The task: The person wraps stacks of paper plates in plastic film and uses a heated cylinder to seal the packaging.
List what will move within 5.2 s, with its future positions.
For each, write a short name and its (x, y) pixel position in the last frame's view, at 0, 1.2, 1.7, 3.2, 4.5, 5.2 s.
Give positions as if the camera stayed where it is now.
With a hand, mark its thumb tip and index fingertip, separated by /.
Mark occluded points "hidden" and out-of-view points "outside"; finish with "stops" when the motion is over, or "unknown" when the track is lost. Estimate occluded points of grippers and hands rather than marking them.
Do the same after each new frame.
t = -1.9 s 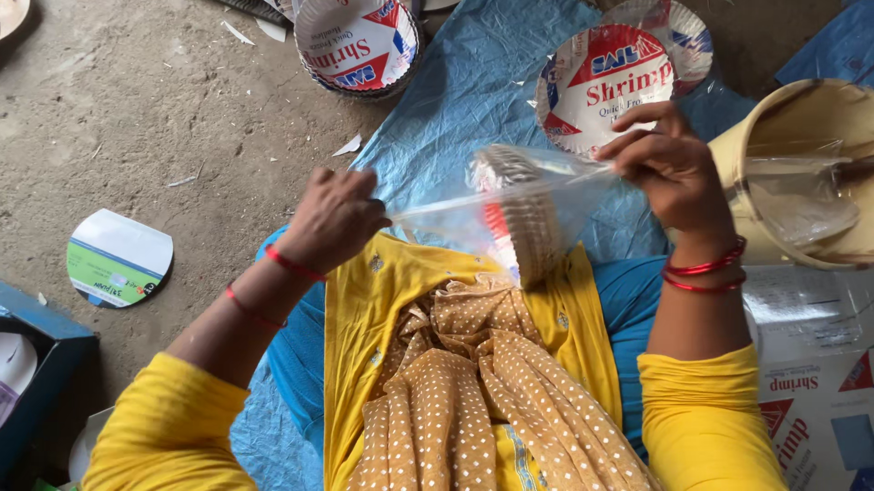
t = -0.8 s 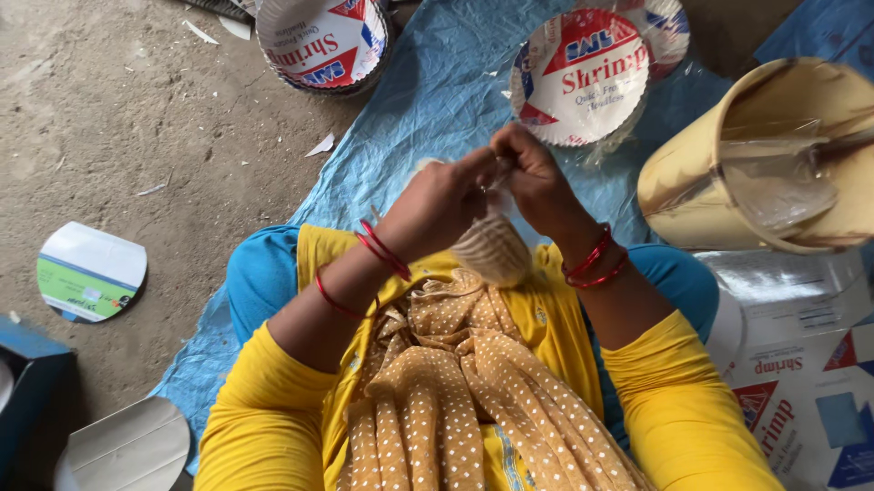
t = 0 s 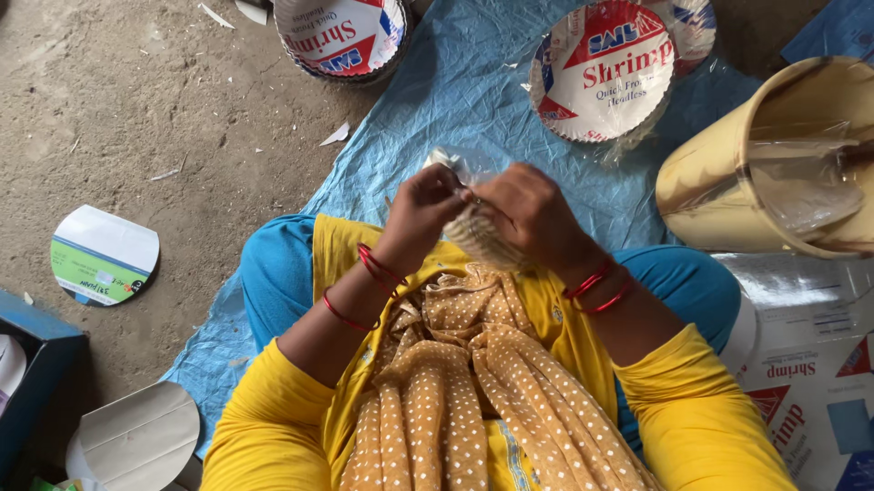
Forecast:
plastic-wrapped stack of paper plates: (478, 225) (470, 202) (463, 204) (467, 202) (611, 60) (611, 60)
bunch of clear plastic bags: (806, 180) (806, 180) (806, 180) (806, 180) hidden (822, 160)
left hand: (464, 193)/(455, 192) (452, 175)/(449, 187) (450, 195)/(457, 190) (416, 205)/(400, 173) (428, 194)/(426, 180) (431, 196)/(427, 180)
right hand: (478, 219)/(481, 189) (470, 184)/(471, 176) (470, 174)/(470, 166) (493, 162)/(511, 155) (823, 148)/(817, 134) outside

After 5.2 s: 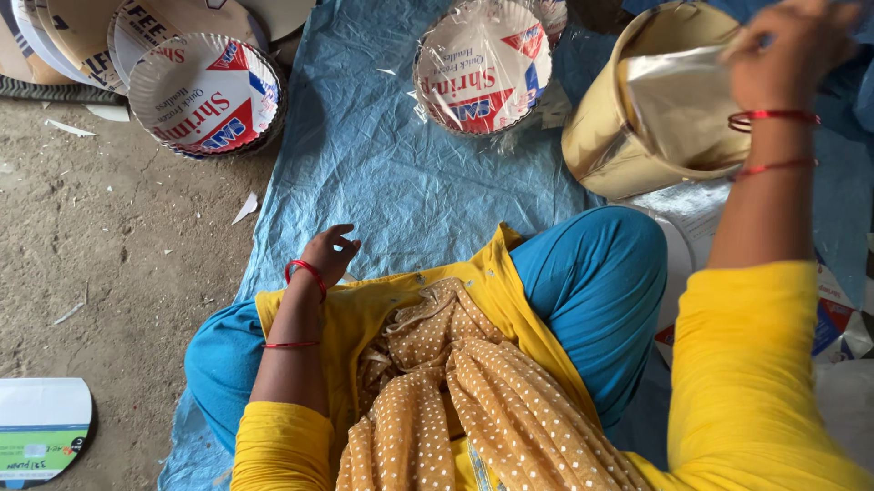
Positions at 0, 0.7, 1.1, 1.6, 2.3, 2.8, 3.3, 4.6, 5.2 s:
clear plastic bag: (683, 102) (670, 76) (429, 160) (384, 194) (381, 218) (346, 198) (360, 179) (389, 215) (395, 216)
bunch of clear plastic bags: (683, 106) (667, 85) (378, 183) (413, 203) (402, 187) (441, 138) (668, 101) (663, 123) (663, 123)
left hand: (359, 244)/(351, 228) (364, 241)/(355, 228) (364, 223)/(372, 210) (349, 219)/(357, 218) (361, 225)/(355, 237) (352, 226)/(357, 232) (354, 233)/(353, 220) (371, 243)/(371, 239) (381, 245)/(380, 248)
right hand: (727, 68)/(732, 71) outside/(735, 3) (481, 95)/(474, 104) (452, 118)/(472, 111) (423, 153)/(428, 135) (500, 120)/(476, 132) (676, 77)/(692, 75) (386, 223)/(383, 211) (385, 220)/(381, 212)

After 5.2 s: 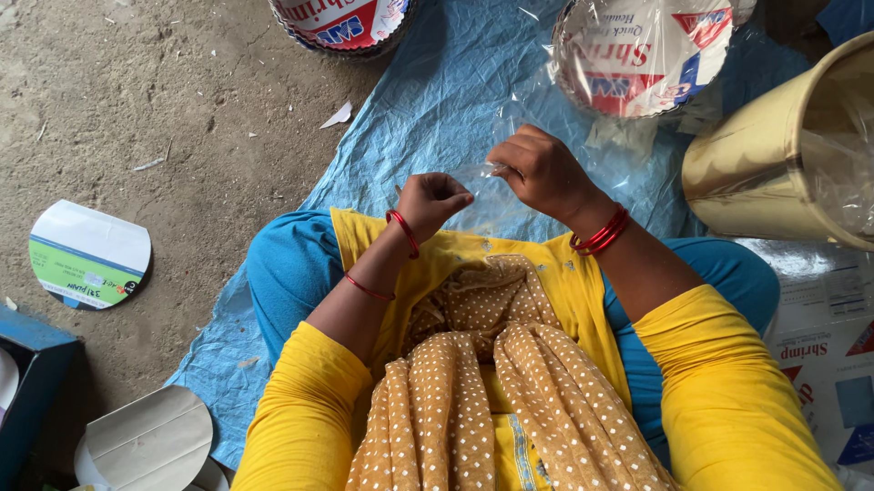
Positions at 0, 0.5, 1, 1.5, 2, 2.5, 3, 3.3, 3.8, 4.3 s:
clear plastic bag: (498, 170) (496, 170) (489, 155) (530, 129) (508, 141) (495, 134) (538, 136) (533, 175) (553, 170) (508, 167)
left hand: (467, 194)/(464, 198) (475, 189)/(472, 201) (469, 187)/(461, 194) (423, 161)/(412, 171) (485, 179)/(485, 173) (441, 163)/(441, 165) (421, 162)/(416, 164) (505, 197)/(512, 186) (481, 202)/(492, 156) (444, 201)/(464, 171)
right hand: (493, 172)/(494, 162) (493, 179)/(489, 168) (495, 176)/(505, 139) (580, 124)/(582, 131) (500, 189)/(519, 185) (525, 156)/(529, 156) (629, 86)/(633, 82) (546, 139)/(555, 128) (535, 200)/(517, 183) (504, 202)/(501, 186)

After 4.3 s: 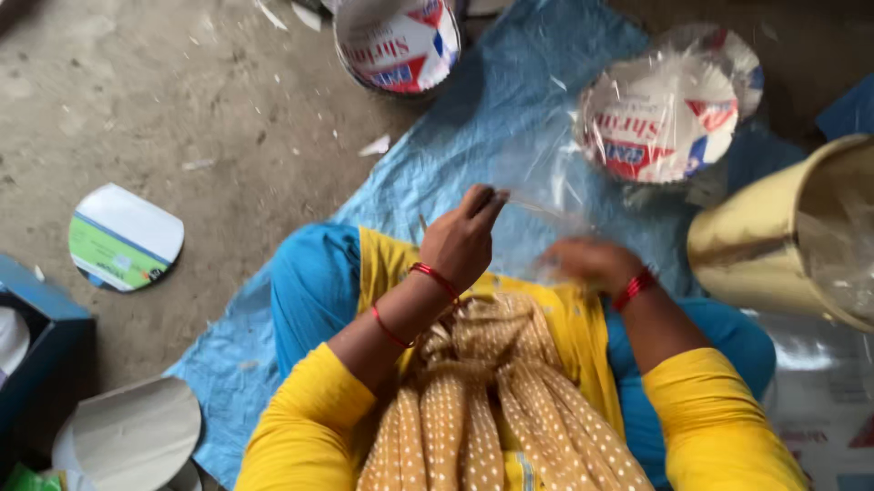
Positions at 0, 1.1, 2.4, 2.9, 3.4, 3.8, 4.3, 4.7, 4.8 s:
stack of Shrimp-printed paper plates: (396, 41) (443, 8) (622, 249) (609, 246) (612, 252) (589, 249) (603, 247) (581, 246) (575, 248)
clear plastic bag: (546, 198) (530, 202) (602, 199) (608, 229) (609, 229) (578, 228) (580, 236) (562, 232) (556, 231)
left hand: (482, 220)/(505, 195) (469, 214)/(491, 192) (553, 208)/(564, 146) (482, 273)/(483, 263) (468, 194)/(467, 177) (605, 189)/(608, 177) (572, 255)/(584, 246) (551, 226)/(543, 227) (554, 228)/(547, 229)
right hand: (533, 234)/(531, 219) (496, 26)/(497, 11) (624, 232)/(629, 235) (756, 216)/(755, 229) (771, 202)/(772, 194) (627, 225)/(629, 225) (575, 232)/(573, 222) (576, 254)/(584, 229) (569, 249)/(573, 234)

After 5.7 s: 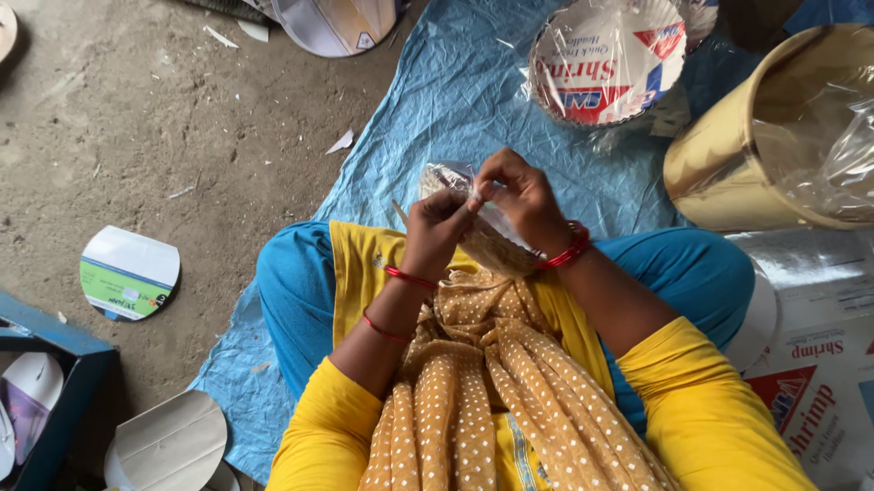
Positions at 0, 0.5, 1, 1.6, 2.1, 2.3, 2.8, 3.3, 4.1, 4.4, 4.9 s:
stack of Shrimp-printed paper plates: (478, 221) (481, 211) (471, 209) (472, 177) (467, 180) (466, 177) (466, 191) (469, 190) (479, 179) stops
clear plastic bag: (475, 207) (476, 198) (464, 199) (465, 174) (461, 178) (460, 176) (461, 189) (464, 189) (472, 179) stops
left hand: (477, 202)/(482, 206) (466, 206)/(466, 198) (451, 211)/(458, 215) (405, 189)/(400, 172) (399, 179)/(398, 163) (396, 188)/(395, 169) (463, 221)/(440, 179) (463, 221)/(438, 181) (396, 177)/(392, 167) (406, 199)/(396, 191) (415, 198)/(399, 197)
right hand: (482, 184)/(482, 185) (476, 202)/(475, 193) (465, 221)/(467, 207) (426, 226)/(412, 193) (424, 229)/(411, 195) (427, 213)/(419, 187) (454, 201)/(439, 169) (457, 200)/(441, 179) (460, 191)/(467, 150) (451, 175)/(447, 158) (418, 187)/(408, 183)

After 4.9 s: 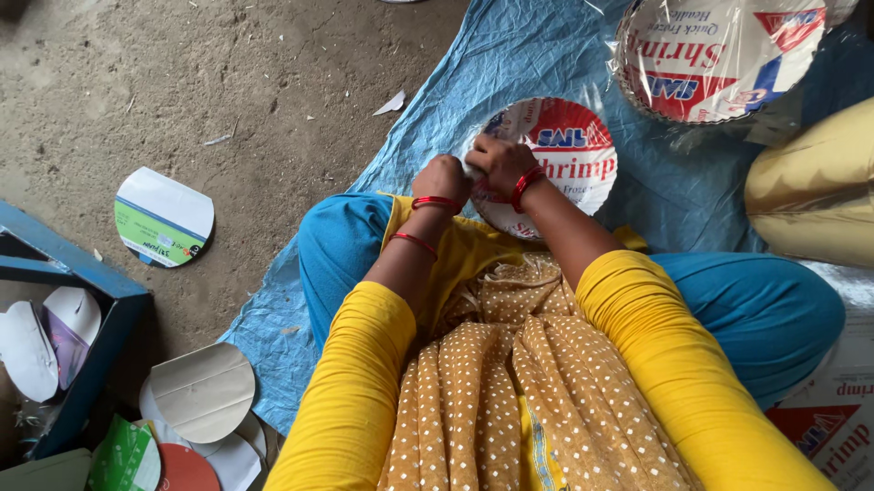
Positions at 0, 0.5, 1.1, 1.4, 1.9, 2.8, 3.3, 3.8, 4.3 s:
plastic-wrapped stack of paper plates: (718, 48) (718, 48) (718, 48) (718, 48) (728, 42) (655, 64) (535, 144) hidden hidden
plastic-wrapped stack of paper plates: hidden hidden hidden hidden hidden (762, 54) (730, 37) (533, 121) (513, 122)
plastic-wrapped stack of paper plates: outside outside outside outside outside outside outside outside (805, 8)
left hand: (470, 175)/(452, 172) (471, 173)/(456, 166) (458, 144)/(448, 128) (474, 158)/(460, 133) (488, 179)/(468, 169) (492, 138)/(467, 108) (467, 158)/(451, 129) (448, 153)/(438, 142) (444, 153)/(435, 130)
right hand: (476, 165)/(466, 160) (511, 134)/(512, 129) (492, 172)/(503, 128) (516, 151)/(535, 115) (616, 104)/(638, 69) (618, 165)/(618, 166) (677, 100)/(675, 82) (555, 193)/(557, 190) (747, 62)/(749, 59)

